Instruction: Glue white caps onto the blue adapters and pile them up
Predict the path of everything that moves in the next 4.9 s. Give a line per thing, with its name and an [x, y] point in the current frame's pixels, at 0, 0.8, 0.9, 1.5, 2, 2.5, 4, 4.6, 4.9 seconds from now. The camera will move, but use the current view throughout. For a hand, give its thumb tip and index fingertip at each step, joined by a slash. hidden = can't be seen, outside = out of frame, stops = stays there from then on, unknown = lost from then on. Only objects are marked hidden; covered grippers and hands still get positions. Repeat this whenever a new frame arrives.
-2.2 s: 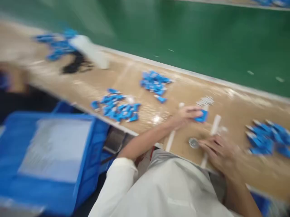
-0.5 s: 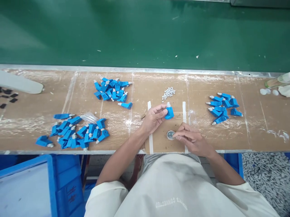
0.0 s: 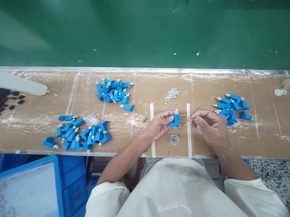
blue adapter with white tip: [175, 120] [176, 121] [176, 121] [179, 123] [178, 122] [176, 122] [160, 109] [161, 109] [154, 104]
thin wooden glue stick: [186, 123] [183, 117] [183, 117] [182, 117] [182, 118] [182, 118] hidden [185, 115] hidden
left hand: [177, 117]/[177, 117] [177, 117]/[178, 118] [176, 118]/[178, 118] [62, 135]/[52, 118] [175, 113]/[180, 112] [177, 119]/[179, 119] [160, 106]/[159, 105] [161, 106]/[159, 104] [152, 102]/[153, 101]
right hand: [195, 118]/[190, 120] [189, 118]/[182, 118] [188, 118]/[182, 118] [187, 118]/[182, 119] [186, 118]/[182, 119] [186, 118]/[182, 120] [199, 102]/[199, 105] [185, 117]/[186, 114] [176, 102]/[173, 103]

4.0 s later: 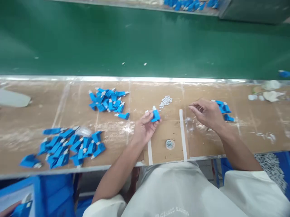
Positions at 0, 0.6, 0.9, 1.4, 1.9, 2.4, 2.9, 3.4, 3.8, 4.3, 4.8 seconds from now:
blue adapter with white tip: [155, 115] [156, 115] [149, 111] [147, 110] [158, 115] [160, 118] [161, 120] [160, 119] [160, 118] [160, 118] [162, 119]
small white cap: hidden hidden hidden hidden [181, 121] [177, 120] [170, 117] [164, 114] [163, 114] hidden hidden
left hand: [156, 113]/[154, 112] [156, 112]/[155, 110] [148, 108]/[148, 108] [144, 108]/[146, 107] [157, 113]/[156, 113] [159, 115]/[159, 115] [161, 115]/[160, 115] [159, 115]/[160, 115] [159, 114]/[159, 115] [161, 115]/[160, 114] [161, 117]/[162, 117]
right hand: [190, 107]/[190, 110] [179, 121]/[179, 119] [170, 107]/[167, 109] [164, 111]/[163, 114] [181, 120]/[179, 121] [178, 118]/[175, 120] [171, 117]/[171, 117] [164, 113]/[165, 115] [162, 114]/[164, 116] [161, 114]/[164, 117] [165, 117]/[161, 113]

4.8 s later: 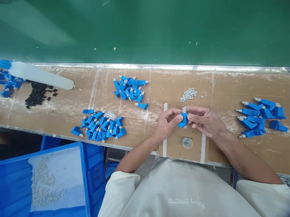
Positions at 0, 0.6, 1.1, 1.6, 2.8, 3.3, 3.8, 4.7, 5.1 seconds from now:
blue adapter with white tip: [183, 119] [185, 119] [127, 85] hidden hidden hidden hidden hidden hidden
blue adapter with white tip: hidden hidden hidden hidden hidden hidden [275, 44] [183, 136] [164, 129]
left hand: [182, 116]/[183, 115] [185, 116]/[184, 116] [126, 85]/[128, 87] [115, 80]/[110, 79] [126, 71]/[122, 72] unknown
right hand: [188, 118]/[183, 111] [191, 118]/[184, 109] [206, 120]/[194, 107] [204, 119]/[197, 110] [204, 116]/[202, 111] unknown

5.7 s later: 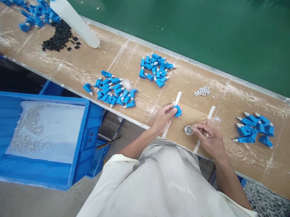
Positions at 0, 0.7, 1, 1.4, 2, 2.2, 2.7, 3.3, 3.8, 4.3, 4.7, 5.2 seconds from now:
thin wooden glue stick: [192, 129] [188, 128] [191, 127] [194, 130] [205, 130] [202, 130] [197, 128] [196, 127] [202, 119] hidden hidden hidden
blue adapter with white tip: [177, 110] [177, 109] [176, 109] [180, 118] [188, 127] [189, 128] [189, 129] [188, 128] [180, 121] stops
blue adapter with white tip: hidden hidden hidden hidden hidden hidden [266, 79] [266, 79] [266, 79] [275, 74] [241, 103] [237, 106]
left hand: [179, 109]/[179, 109] [178, 108]/[178, 108] [177, 108]/[178, 108] [182, 114]/[185, 118] [190, 122]/[188, 127] [190, 123]/[189, 129] [191, 123]/[189, 129] [190, 123]/[189, 129] [180, 117]/[180, 120] stops
right hand: [192, 128]/[190, 129] [189, 125]/[188, 127] [192, 127]/[189, 127] [199, 128]/[199, 127] [213, 132]/[212, 131] [208, 133]/[207, 133] [204, 129]/[203, 128] [203, 129]/[201, 129] [204, 126]/[200, 119] [267, 68]/[273, 75] [232, 109]/[229, 104] [214, 98]/[212, 101]

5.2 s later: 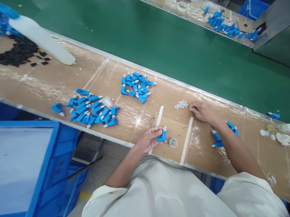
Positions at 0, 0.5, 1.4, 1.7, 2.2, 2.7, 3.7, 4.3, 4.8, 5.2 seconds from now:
blue adapter with white tip: [162, 136] [164, 135] [165, 140] [163, 139] [163, 140] [163, 143] [163, 143] [164, 145] [168, 153] [141, 80]
small white cap: hidden [180, 130] [177, 139] [176, 138] [171, 142] [168, 141] hidden hidden hidden hidden
left hand: [163, 131]/[164, 133] [165, 131]/[166, 131] [166, 136]/[167, 136] [163, 135]/[165, 134] [164, 137]/[165, 136] [163, 140]/[165, 138] [164, 141]/[165, 138] [166, 143]/[166, 142] [172, 156]/[170, 152] [142, 85]/[142, 86]
right hand: [190, 109]/[189, 111] [180, 131]/[179, 129] [178, 137]/[175, 140] [176, 138]/[175, 138] [172, 142]/[172, 139] [169, 143]/[169, 142] [167, 142]/[167, 143] [167, 145]/[169, 139] [171, 152]/[172, 144] [198, 142]/[197, 135]

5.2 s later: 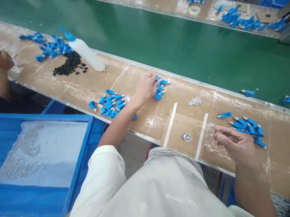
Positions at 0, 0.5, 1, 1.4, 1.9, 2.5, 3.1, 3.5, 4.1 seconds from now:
thin wooden glue stick: hidden hidden hidden hidden [202, 128] [192, 135] hidden hidden hidden
blue adapter with white tip: [248, 93] [242, 92] [206, 127] [192, 129] [178, 122] [175, 124] stops
blue adapter with white tip: [286, 100] [286, 100] [286, 100] [286, 100] [286, 100] [286, 100] [249, 90] [249, 87] hidden
left hand: [157, 84]/[157, 85] [179, 118]/[179, 118] [208, 126]/[215, 118] [196, 127]/[196, 128] [180, 119]/[180, 118] [177, 123]/[177, 121] [175, 122]/[175, 120] stops
right hand: [215, 134]/[213, 129] [241, 92]/[238, 90] [211, 127]/[200, 129] [211, 118]/[209, 117] [208, 132]/[203, 131] [193, 133]/[192, 131] [240, 94]/[247, 90] [246, 88]/[246, 86] [248, 114]/[243, 112]

